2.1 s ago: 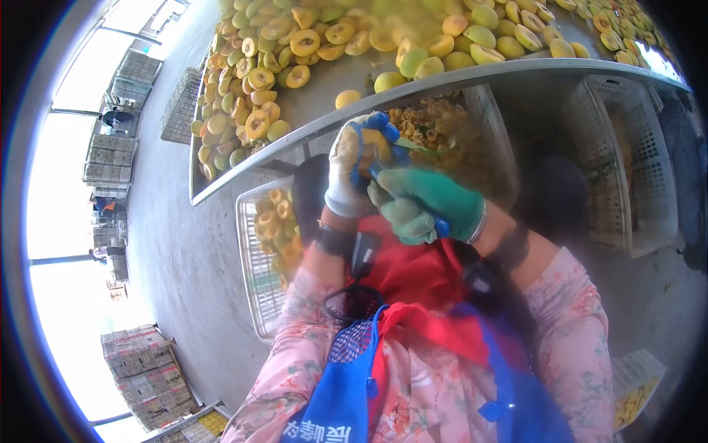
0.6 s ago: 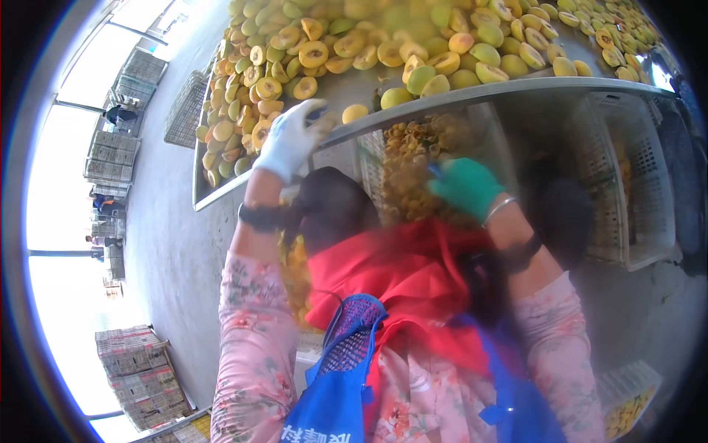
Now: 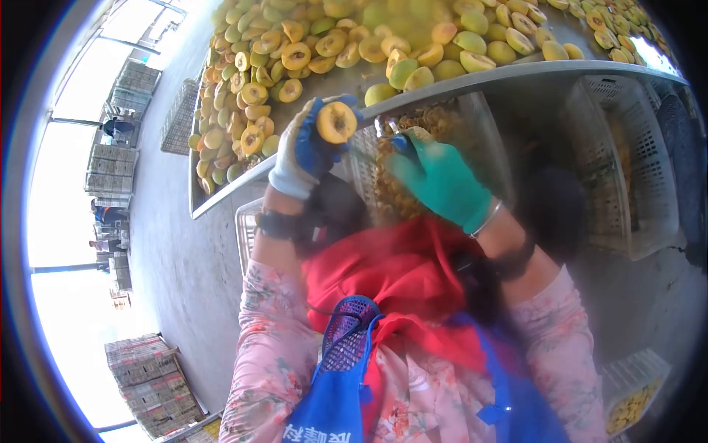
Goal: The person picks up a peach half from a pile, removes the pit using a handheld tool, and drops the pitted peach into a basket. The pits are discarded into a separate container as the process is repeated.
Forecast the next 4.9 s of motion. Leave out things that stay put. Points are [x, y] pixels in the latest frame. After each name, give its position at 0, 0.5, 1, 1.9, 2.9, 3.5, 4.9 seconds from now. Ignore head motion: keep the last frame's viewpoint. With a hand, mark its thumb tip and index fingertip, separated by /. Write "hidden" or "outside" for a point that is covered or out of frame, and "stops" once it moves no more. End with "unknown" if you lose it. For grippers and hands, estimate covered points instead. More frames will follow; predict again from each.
blue-handled pitting tool: [400, 143] [386, 162] [389, 177] [397, 205] hidden hidden [354, 230]
yellow peach half: [336, 122] [368, 155] [370, 164] [378, 158] hidden hidden hidden
left hand: [314, 100]/[346, 103] [351, 124]/[381, 134] [381, 161]/[377, 114] [350, 133]/[392, 136] [294, 292]/[292, 289] [306, 285]/[304, 289] [294, 196]/[334, 183]
right hand: [394, 159]/[402, 145] [381, 177]/[392, 161] [385, 189]/[390, 172] [382, 189]/[380, 205] [424, 217]/[429, 203] [435, 229]/[436, 214] [344, 250]/[355, 227]

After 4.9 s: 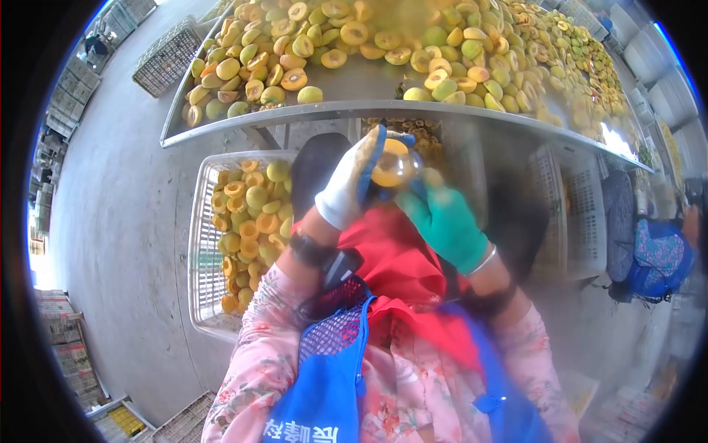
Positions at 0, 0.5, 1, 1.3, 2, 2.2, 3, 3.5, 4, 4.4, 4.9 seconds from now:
blue-handled pitting tool: [416, 183] [415, 182] [408, 201] [406, 211] [407, 219] [410, 220] [420, 229] [424, 170] [433, 137] [432, 96] [417, 108]
yellow peach half: [389, 163] [397, 186] [394, 187] [397, 193] [396, 192] [399, 193] [393, 175] hidden hidden hidden hidden
yellow peach half: [333, 59] [333, 59] [333, 59] [333, 59] [333, 59] [333, 59] [333, 59] [333, 59] [351, 65] [368, 71] [395, 100]
left hand: [383, 133]/[406, 140] [403, 171]/[405, 169] [380, 157]/[406, 162] [386, 168]/[403, 167] [382, 171]/[401, 168] [393, 177]/[401, 165] [383, 144]/[404, 149] [264, 121]/[257, 96] [362, 44]/[370, 30] [383, 57]/[375, 55] [405, 73]/[402, 73]
right hand: [402, 198]/[414, 182] [399, 196]/[408, 190] [396, 214]/[410, 201] [393, 220]/[402, 209] [392, 225]/[394, 236] [393, 227]/[396, 239] [411, 206]/[403, 229] [423, 181]/[426, 173] [431, 143]/[432, 150] [426, 102]/[423, 107] [409, 112]/[416, 108]

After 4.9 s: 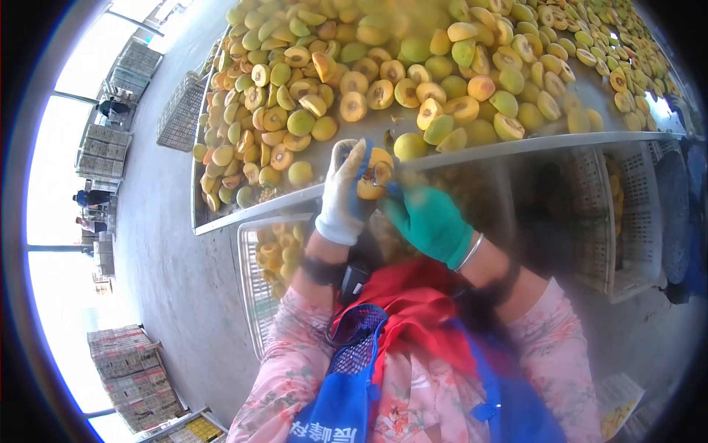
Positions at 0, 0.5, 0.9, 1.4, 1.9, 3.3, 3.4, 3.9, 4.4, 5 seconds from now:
blue-handled pitting tool: [393, 189] [398, 200] [399, 206] [404, 207] [407, 210] [415, 229] [416, 229] [421, 240] [425, 253] [425, 239]
yellow peach half: [374, 174] [388, 178] [388, 183] [392, 183] [393, 183] [393, 183] [394, 182] [397, 187] [320, 208] hidden
peach pit: [374, 175] [381, 183] [388, 189] hidden hidden hidden hidden hidden [390, 214] hidden
left hand: [366, 153]/[369, 144] [375, 156]/[388, 149] [365, 161]/[390, 148] [375, 165]/[388, 153] [375, 168]/[392, 157] [377, 174]/[393, 153] [379, 173]/[394, 152] [376, 178]/[402, 156] [277, 195]/[318, 173] [296, 139]/[286, 110]
right hand: [382, 200]/[393, 187] [387, 213]/[386, 202] [390, 218]/[387, 201] [392, 221]/[391, 223] [395, 228]/[392, 229] [395, 218]/[396, 234] [394, 217]/[397, 233] [397, 219]/[397, 236] [403, 246]/[405, 255] [426, 251]/[434, 237]

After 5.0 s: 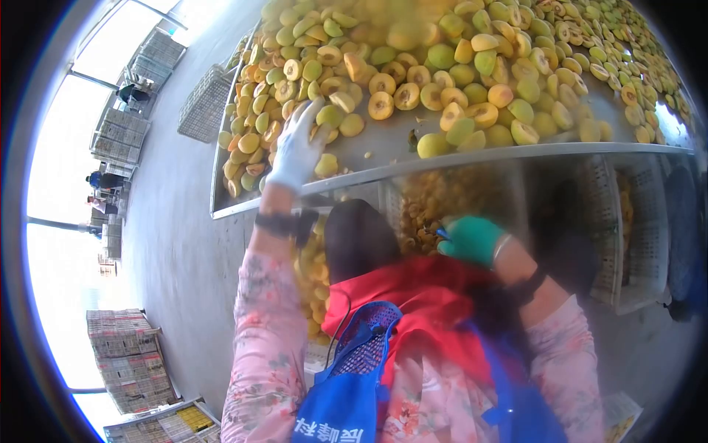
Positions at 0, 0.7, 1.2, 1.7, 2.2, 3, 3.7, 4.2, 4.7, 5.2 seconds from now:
blue-handled pitting tool: [442, 234] [440, 162] [443, 171] [430, 195] [426, 201] [445, 233] [437, 231] [438, 186] [421, 180] [419, 190]
yellow peach half: hidden [410, 170] [421, 172] [414, 183] [418, 185] [425, 186] hidden hidden hidden hidden
orange-yellow peach half: [356, 66] [356, 66] [356, 66] [356, 66] [356, 66] [356, 66] [356, 66] [367, 101] [386, 159] [403, 170]
left hand: [328, 128]/[320, 101] [407, 146]/[416, 149] [411, 156]/[422, 155] [397, 151]/[426, 161] [407, 157]/[425, 159] [409, 169]/[437, 164] [332, 105]/[323, 70] [377, 105]/[364, 90] [368, 133]/[379, 128] [398, 155]/[393, 134]
right hand: [443, 245]/[450, 233] [421, 176]/[429, 171] [426, 182]/[429, 168] [423, 205]/[429, 193] [419, 207]/[418, 199] [425, 217]/[426, 233] [438, 242]/[440, 225] [431, 199]/[436, 190] [409, 190]/[419, 177] [411, 198]/[420, 183]

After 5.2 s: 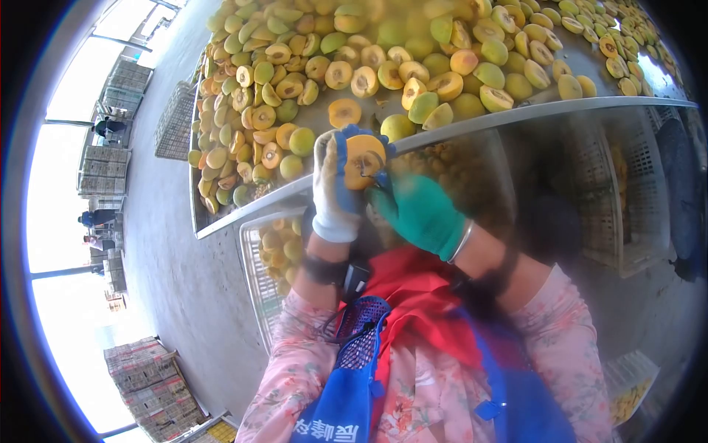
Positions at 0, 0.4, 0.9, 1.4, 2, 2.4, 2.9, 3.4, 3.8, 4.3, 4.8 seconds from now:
blue-handled pitting tool: [382, 181] [382, 180] [386, 191] [401, 221] [409, 211] [403, 169] [386, 170] [386, 178] [385, 184] [383, 184] [388, 192]
orange-yellow peach half: [344, 113] [344, 113] [344, 113] [344, 113] [344, 113] [353, 111] [367, 160] [370, 168] [361, 179] [363, 174] [369, 173]
left hand: [353, 148]/[346, 126] [341, 145]/[363, 129] [355, 151]/[375, 138] [335, 151]/[377, 138] [267, 192]/[246, 177] [359, 114]/[348, 92] [346, 123]/[378, 126] [338, 134]/[376, 134] [325, 134]/[377, 139] [323, 142]/[373, 134] [339, 148]/[374, 138]
right hand: [374, 191]/[383, 173] [378, 192]/[385, 178] [371, 207]/[372, 215] [374, 203]/[378, 220] [411, 224]/[422, 213] [397, 182]/[409, 174] [377, 185]/[388, 169] [380, 192]/[377, 181] [378, 196]/[382, 179] [374, 195]/[370, 188] [374, 199]/[376, 213]

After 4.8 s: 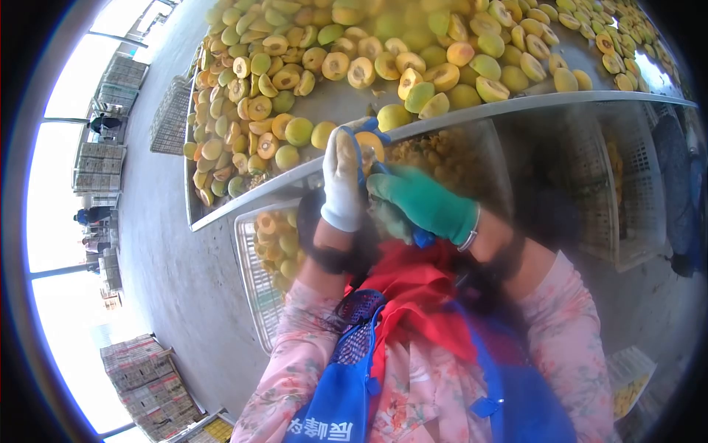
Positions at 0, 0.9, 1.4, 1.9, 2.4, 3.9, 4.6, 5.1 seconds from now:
blue-handled pitting tool: [385, 177] [399, 206] [407, 213] [409, 176] [400, 139] [405, 200] [408, 201] [396, 209]
yellow peach half: [361, 73] [361, 73] [361, 73] [361, 73] [354, 110] [368, 155] [377, 153] hidden
peach pit: hidden [358, 73] [358, 73] [358, 73] [353, 111] hidden hidden [381, 197]
left hand: [336, 133]/[370, 125] [333, 129]/[382, 129] [260, 221]/[258, 217] [351, 75]/[350, 48] [358, 107]/[354, 96] [358, 144]/[374, 126] [359, 144]/[386, 124] [276, 211]/[282, 202]
right hand: [370, 184]/[372, 199] [374, 182]/[377, 204] [400, 224]/[406, 219] [402, 191]/[411, 187] [389, 155]/[398, 147] [382, 175]/[387, 196] [388, 174]/[384, 201] [395, 224]/[398, 220]

